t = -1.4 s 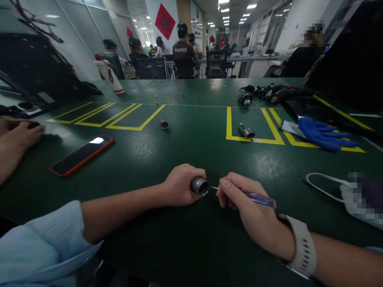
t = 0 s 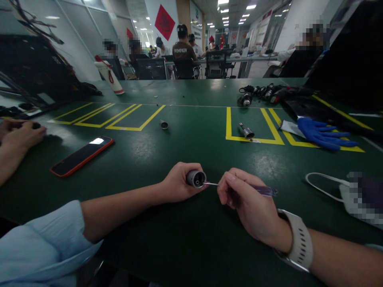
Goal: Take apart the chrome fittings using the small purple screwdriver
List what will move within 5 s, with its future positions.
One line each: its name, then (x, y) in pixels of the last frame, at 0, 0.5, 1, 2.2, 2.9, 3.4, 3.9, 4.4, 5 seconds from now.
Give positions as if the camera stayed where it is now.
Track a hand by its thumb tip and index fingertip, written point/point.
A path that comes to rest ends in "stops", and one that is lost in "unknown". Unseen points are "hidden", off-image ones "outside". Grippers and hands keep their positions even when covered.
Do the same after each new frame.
small purple screwdriver: (248, 189) (250, 186) (242, 184) (239, 180) (235, 181) (226, 208) (226, 209) (226, 203) (228, 212)
chrome fitting: (196, 179) (191, 169) (150, 126) (157, 128) stops
chrome fitting: (247, 132) (247, 132) (247, 132) (247, 132) (221, 144) (199, 155) (199, 175) (195, 170) (194, 158)
left hand: (209, 187)/(200, 185) (206, 175)/(195, 174) (158, 127)/(152, 127) (217, 128)/(202, 135) (253, 143)/(252, 144) (210, 178)/(210, 181) (194, 181)/(210, 173) (190, 181)/(209, 183) (193, 163)/(198, 152)
right hand: (224, 174)/(223, 197) (231, 169)/(223, 179) (223, 172)/(216, 185) (220, 168)/(216, 181) (215, 172)/(216, 187) (202, 208)/(213, 230) (201, 209)/(213, 232) (202, 205)/(213, 227) (205, 211)/(208, 227)

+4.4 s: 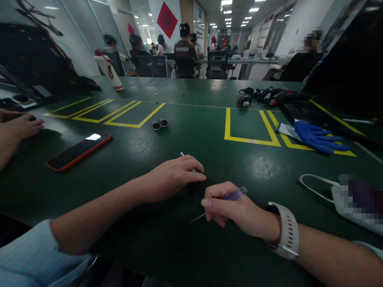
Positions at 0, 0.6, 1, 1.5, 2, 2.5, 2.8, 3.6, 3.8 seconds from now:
small purple screwdriver: (223, 200) (224, 208) (181, 214) (224, 191) (219, 185) (221, 187) (221, 186) (215, 192) (215, 193)
chrome fitting: (193, 168) (192, 156) (185, 146) (185, 147) (189, 156) (190, 158) (190, 159) stops
left hand: (188, 179)/(206, 182) (191, 161)/(197, 150) (188, 154)/(188, 141) (193, 158)/(192, 143) (193, 160)/(195, 149) (193, 162)/(194, 151) (194, 163)/(195, 151) stops
right hand: (199, 202)/(209, 223) (202, 207)/(204, 223) (188, 237)/(179, 228) (205, 190)/(198, 190) (203, 183)/(202, 198) (204, 189)/(205, 205) (205, 186)/(208, 204) (200, 200)/(204, 214) (201, 201)/(202, 211)

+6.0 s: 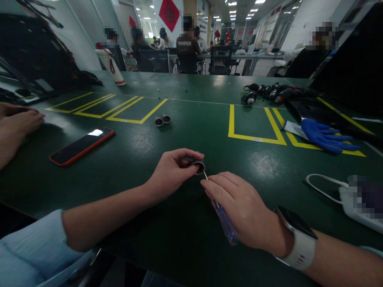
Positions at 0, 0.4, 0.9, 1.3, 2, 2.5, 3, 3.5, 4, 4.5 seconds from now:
small purple screwdriver: (219, 210) (219, 210) (244, 176) (231, 174) (246, 173) (233, 192) (230, 198) (233, 179) (229, 178) (228, 168)
chrome fitting: (198, 167) (198, 167) (195, 165) (197, 164) (199, 162) (201, 168) (200, 169) (194, 158) (195, 158) (197, 161)
left hand: (203, 168)/(204, 159) (204, 169)/(205, 160) (202, 166)/(202, 158) (201, 165)/(202, 156) (201, 165)/(204, 154) (205, 170)/(210, 159) (202, 167)/(209, 159) (199, 162)/(201, 149) (198, 164)/(198, 150) (200, 166)/(201, 153)
right hand: (212, 198)/(201, 188) (212, 198)/(200, 188) (224, 176)/(216, 185) (218, 174)/(212, 184) (226, 171)/(217, 175) (216, 185)/(202, 179) (215, 195)/(202, 185) (219, 178)/(212, 186) (216, 177)/(210, 186) (216, 170)/(211, 179)

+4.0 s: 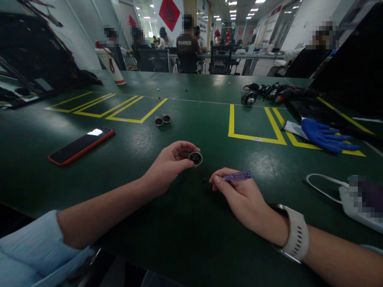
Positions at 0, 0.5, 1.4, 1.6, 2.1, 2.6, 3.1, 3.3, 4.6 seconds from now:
small purple screwdriver: (229, 178) (228, 167) (230, 192) (227, 195) (228, 202) (228, 210) (210, 238) (221, 229) (224, 239)
chrome fitting: (194, 158) (199, 161) (203, 166) (202, 167) (202, 168) (199, 164) (236, 130) (259, 124) (249, 123)
left hand: (198, 164)/(198, 150) (199, 166)/(200, 152) (203, 168)/(208, 157) (203, 168)/(208, 159) (201, 168)/(209, 160) (199, 162)/(206, 155) (231, 134)/(232, 124) (255, 128)/(257, 117) (170, 121)/(167, 115)
right hand: (216, 177)/(210, 186) (215, 169)/(210, 179) (215, 186)/(201, 182) (213, 189)/(200, 187) (213, 196)/(198, 182) (210, 204)/(195, 194) (211, 255)/(192, 246) (223, 246)/(202, 236) (210, 228)/(199, 228)

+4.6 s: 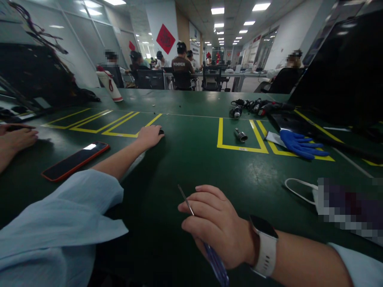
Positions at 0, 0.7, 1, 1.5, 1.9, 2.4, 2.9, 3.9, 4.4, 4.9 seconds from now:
small purple screwdriver: (205, 241) (212, 241) (218, 224) (230, 208) (222, 204) (215, 203) (210, 209) (218, 206) (207, 216) (203, 225)
chrome fitting: (160, 132) (169, 153) (175, 174) (183, 190) (182, 183) (177, 177) (175, 176) (178, 181) (176, 184) (176, 187)
left hand: (164, 136)/(162, 130) (167, 149)/(173, 149) (179, 179)/(186, 165) (181, 199)/(197, 188) (176, 198)/(197, 195) (176, 187)/(189, 172) (179, 185)/(186, 168) (184, 190)/(188, 174) (184, 190)/(186, 180) (183, 190)/(186, 184)
right hand: (193, 231)/(184, 232) (195, 229)/(184, 228) (203, 224)/(187, 212) (211, 200)/(212, 207) (206, 198)/(206, 207) (199, 202)/(202, 211) (198, 208)/(201, 217) (202, 200)/(201, 206) (194, 212)/(190, 213) (193, 218)/(187, 221)

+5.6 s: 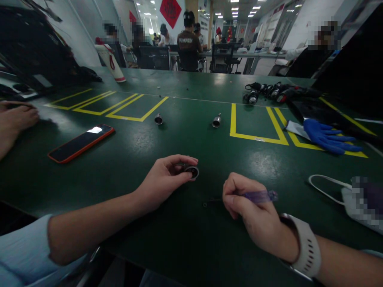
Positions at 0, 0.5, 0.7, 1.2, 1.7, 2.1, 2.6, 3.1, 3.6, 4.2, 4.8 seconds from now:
small purple screwdriver: (247, 197) (238, 194) (237, 187) (234, 201) (228, 207) (246, 217) (245, 194) (242, 187) (245, 191) (222, 220) (221, 220)
right hand: (226, 196)/(233, 210) (222, 197)/(226, 208) (223, 189)/(226, 197) (216, 194)/(213, 198) (212, 205)/(209, 206) (224, 207)/(225, 216) (228, 193)/(237, 206) (228, 190)/(231, 198) (224, 184)/(225, 194) (208, 210)/(203, 215) (208, 211)/(203, 215)

